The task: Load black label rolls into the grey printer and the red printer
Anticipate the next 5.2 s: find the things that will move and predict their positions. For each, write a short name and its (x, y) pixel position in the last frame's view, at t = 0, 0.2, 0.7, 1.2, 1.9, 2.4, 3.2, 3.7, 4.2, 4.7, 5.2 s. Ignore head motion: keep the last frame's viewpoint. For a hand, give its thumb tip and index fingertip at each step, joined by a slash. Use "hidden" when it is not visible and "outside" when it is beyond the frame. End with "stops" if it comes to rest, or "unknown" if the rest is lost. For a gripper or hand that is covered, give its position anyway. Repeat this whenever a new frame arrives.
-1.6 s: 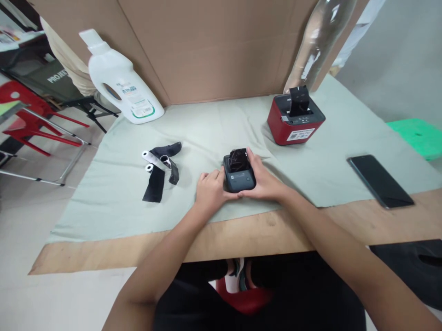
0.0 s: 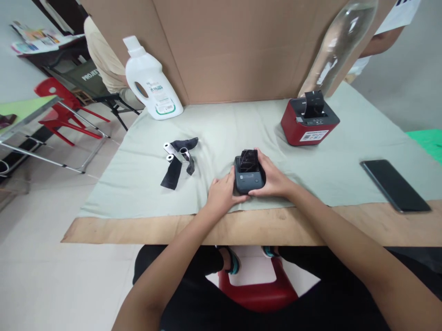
black label roll: hidden hidden hidden hidden hidden hidden (246, 161) (246, 161) (247, 165) (247, 164) (222, 146)
right hand: (248, 196)/(253, 149) (248, 197)/(254, 149) (248, 196)/(253, 148) (247, 196)/(257, 145) (256, 175)/(254, 147) (257, 156)/(255, 159) (259, 157)/(254, 159) (258, 160)/(254, 162) (248, 166)/(246, 165) (251, 167)/(249, 164) (217, 152)/(225, 140)

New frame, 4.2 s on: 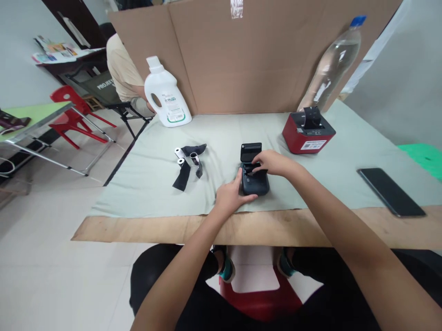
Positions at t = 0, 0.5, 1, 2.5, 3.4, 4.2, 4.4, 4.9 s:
black label roll: (253, 170) (253, 169) (234, 150) (209, 153) stops
black label roll: (184, 167) (184, 167) (184, 167) (179, 163) (253, 167) (259, 182) (257, 182) (257, 179)
left hand: (255, 196)/(239, 168) (256, 196)/(240, 168) (257, 195)/(244, 172) (250, 190)/(243, 173) (247, 190)/(255, 180) (252, 188)/(254, 174) (250, 186)/(246, 164) (247, 180)/(245, 161)
right hand: (254, 171)/(252, 169) (257, 172)/(255, 169) (231, 155)/(237, 145) (177, 164)/(179, 161) (253, 156)/(259, 165) (258, 168)/(253, 158) (257, 170)/(252, 159) (263, 174)/(261, 162)

